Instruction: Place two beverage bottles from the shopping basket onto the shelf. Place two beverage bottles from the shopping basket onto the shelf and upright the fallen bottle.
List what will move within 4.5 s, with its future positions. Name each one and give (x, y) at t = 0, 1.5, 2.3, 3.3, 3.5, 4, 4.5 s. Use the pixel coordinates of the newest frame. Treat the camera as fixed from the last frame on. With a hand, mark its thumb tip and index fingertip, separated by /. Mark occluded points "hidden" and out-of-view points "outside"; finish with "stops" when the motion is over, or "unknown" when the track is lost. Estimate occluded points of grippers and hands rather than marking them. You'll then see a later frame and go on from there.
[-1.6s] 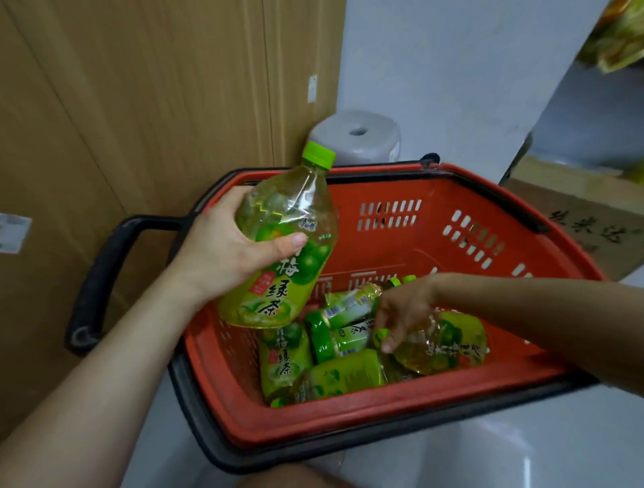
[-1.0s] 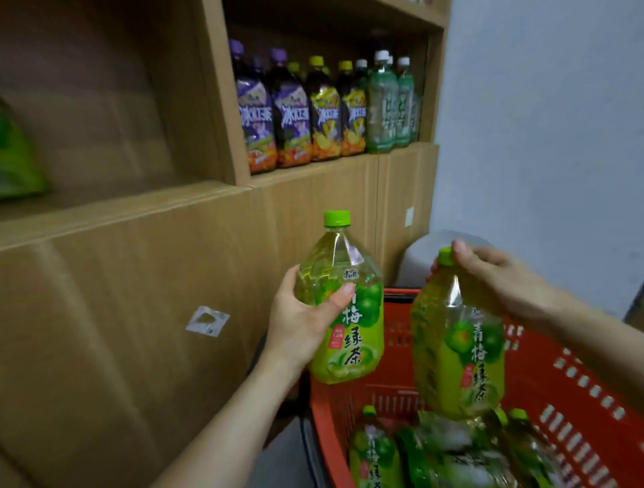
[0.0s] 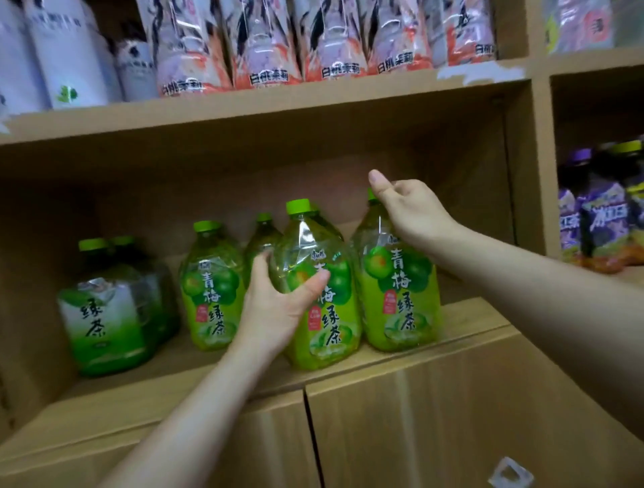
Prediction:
large green plum tea bottle: (317, 292) (277, 280) hidden hidden hidden hidden hidden
large green plum tea bottle: (395, 282) (324, 271) hidden hidden hidden hidden (391, 298)
left hand: (332, 273)/(279, 242) (279, 302)/(270, 235) outside unknown
right hand: (367, 168)/(374, 206) (332, 308)/(336, 242) outside outside outside outside outside

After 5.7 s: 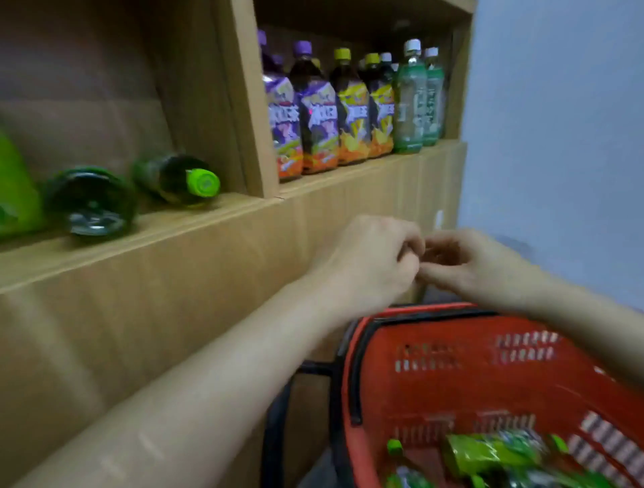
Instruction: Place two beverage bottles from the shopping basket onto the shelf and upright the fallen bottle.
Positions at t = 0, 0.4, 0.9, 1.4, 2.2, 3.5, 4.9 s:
slim green tea bottle with white-green label: (89, 201) hidden hidden hidden hidden hidden (50, 179)
slim green tea bottle with white-green label: (176, 181) hidden hidden hidden hidden hidden (138, 185)
slim green tea bottle with white-green label: outside outside (530, 461) (476, 410) (467, 384) (163, 16) outside
slim green plum tea bottle: (498, 451) (498, 451) (498, 451) (498, 451) (479, 440) (360, 93) outside
left hand: (408, 253)/(421, 256) (538, 407)/(538, 395) outside/(514, 442) (503, 416)/(475, 365) (493, 392)/(468, 343) outside outside/(14, 130)
right hand: (403, 273)/(399, 269) (562, 469)/(545, 436) (544, 459)/(565, 466) (541, 468)/(510, 420) (501, 436)/(502, 413) outside (72, 167)/(45, 144)

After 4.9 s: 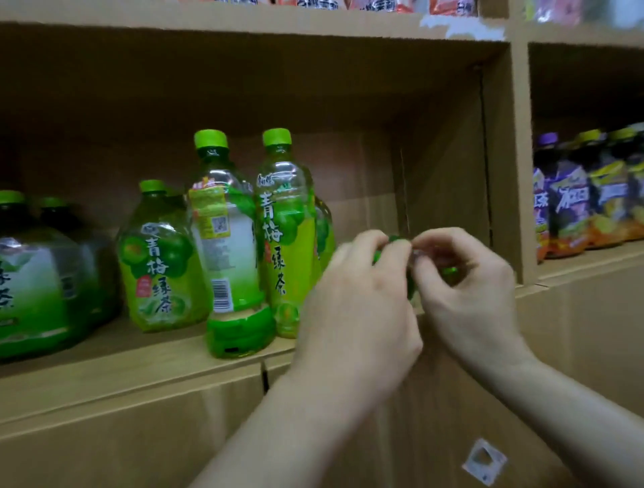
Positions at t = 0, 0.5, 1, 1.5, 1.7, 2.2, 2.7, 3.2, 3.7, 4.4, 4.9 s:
slim green tea bottle with white-green label: (392, 264) (355, 265) (354, 238) (370, 235) (396, 235) (397, 224) (382, 210) (382, 216) (364, 208) (359, 209) (364, 205)
slim green tea bottle with white-green label: (438, 270) (428, 244) (425, 197) (416, 207) (415, 209) (419, 207) (412, 209) (415, 210) (393, 211) (387, 206) (393, 202)
left hand: (400, 286)/(408, 236) (437, 295)/(419, 258) (432, 253)/(414, 221) (387, 251)/(372, 247) (408, 250)/(384, 242) (417, 240)/(409, 227) (406, 236)/(368, 214) (384, 251)/(363, 229) (374, 236)/(346, 207) (365, 240)/(345, 209) (371, 236)/(368, 211)
right hand: (417, 257)/(408, 242) (456, 236)/(465, 219) (420, 133)/(422, 124) (387, 213)/(418, 162) (397, 211)/(423, 181) (412, 215)/(426, 196) (408, 221)/(428, 200) (409, 224)/(428, 202) (397, 228)/(408, 206) (391, 231)/(383, 211) (391, 242)/(386, 210)

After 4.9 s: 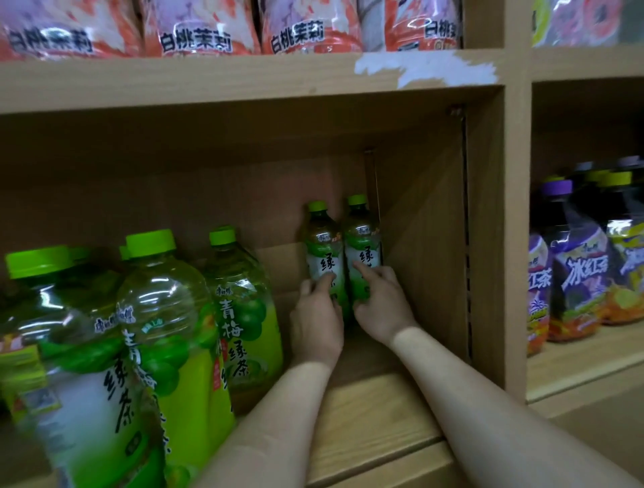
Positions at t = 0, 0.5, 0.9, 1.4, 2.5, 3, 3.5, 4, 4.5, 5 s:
slim green tea bottle with white-green label: (325, 260) (296, 267) (296, 267) (296, 267) (296, 267) (296, 267) (296, 267) (296, 267) (296, 267) hidden
slim green tea bottle with white-green label: (363, 252) (352, 213) (352, 213) (352, 213) (352, 213) (352, 213) (352, 213) (352, 213) hidden hidden
slim green tea bottle with white-green label: (80, 387) (80, 387) (88, 388) (163, 365) (335, 283) (332, 276) (340, 272) (344, 273) (338, 261) hidden
slim green plum tea bottle: (176, 362) (176, 362) (179, 359) (253, 344) (382, 277) (376, 270) (381, 267) stops
left hand: (333, 297)/(332, 264) (285, 338)/(299, 268) (121, 441)/(7, 372) (189, 460)/(164, 390) (360, 326)/(314, 290) (345, 312)/(333, 244) (341, 315)/(331, 252) (344, 316)/(325, 255) (358, 311)/(347, 251) outside
right hand: (358, 303)/(355, 259) (288, 303)/(307, 250) (99, 450)/(206, 289) (225, 425)/(253, 318) (367, 302)/(410, 234) (366, 287)/(399, 222) (375, 294)/(406, 248) (380, 295)/(402, 248) (416, 345)/(412, 305) outside

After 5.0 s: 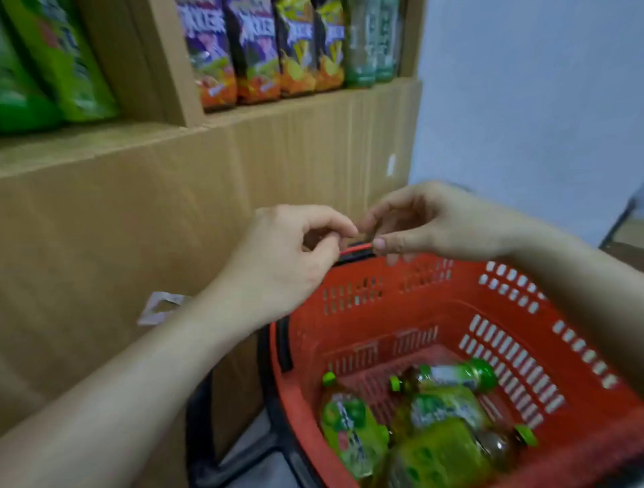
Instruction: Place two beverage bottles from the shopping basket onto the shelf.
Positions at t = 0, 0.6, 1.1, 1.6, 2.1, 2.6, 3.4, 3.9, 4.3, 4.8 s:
large green plum tea bottle: (438, 458) (435, 472) (438, 411) (403, 275) (348, 239) (357, 252) (357, 231) hidden hidden hidden
large green plum tea bottle: (352, 428) (352, 428) (352, 428) (352, 428) (352, 428) (371, 430) (428, 307) (385, 4) hidden outside
left hand: (341, 238)/(361, 240) (378, 345)/(389, 348) (386, 330)/(388, 326) (364, 233)/(337, 233) (359, 247)/(309, 221) (379, 261)/(305, 216) (378, 241)/(288, 201) (288, 131)/outside unknown
right hand: (367, 247)/(357, 235) outside/(412, 439) (432, 399)/(414, 377) (428, 269)/(391, 261) (380, 231)/(344, 245) (326, 391)/(341, 387) (397, 279)/(404, 266) outside unknown

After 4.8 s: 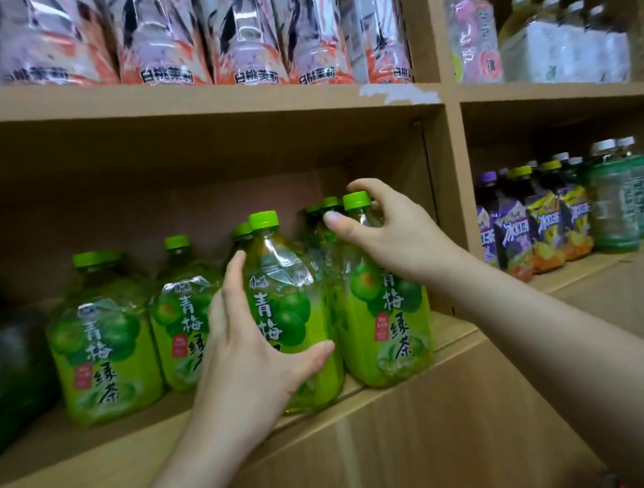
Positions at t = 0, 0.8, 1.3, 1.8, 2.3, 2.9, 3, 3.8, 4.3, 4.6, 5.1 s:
large green plum tea bottle: (284, 317) (87, 376) (71, 369) (63, 372) hidden hidden hidden hidden hidden hidden hidden
large green plum tea bottle: (382, 300) (184, 352) (151, 354) (155, 350) (212, 366) hidden hidden hidden hidden hidden hidden
left hand: (337, 343)/(238, 243) (161, 408)/(28, 299) (133, 409)/outside (144, 391)/outside outside outside outside outside outside outside outside
right hand: (327, 219)/(347, 187) (167, 373)/(218, 244) (134, 376)/(201, 257) (163, 387)/(213, 262) (567, 461)/(528, 428) outside outside outside outside outside outside

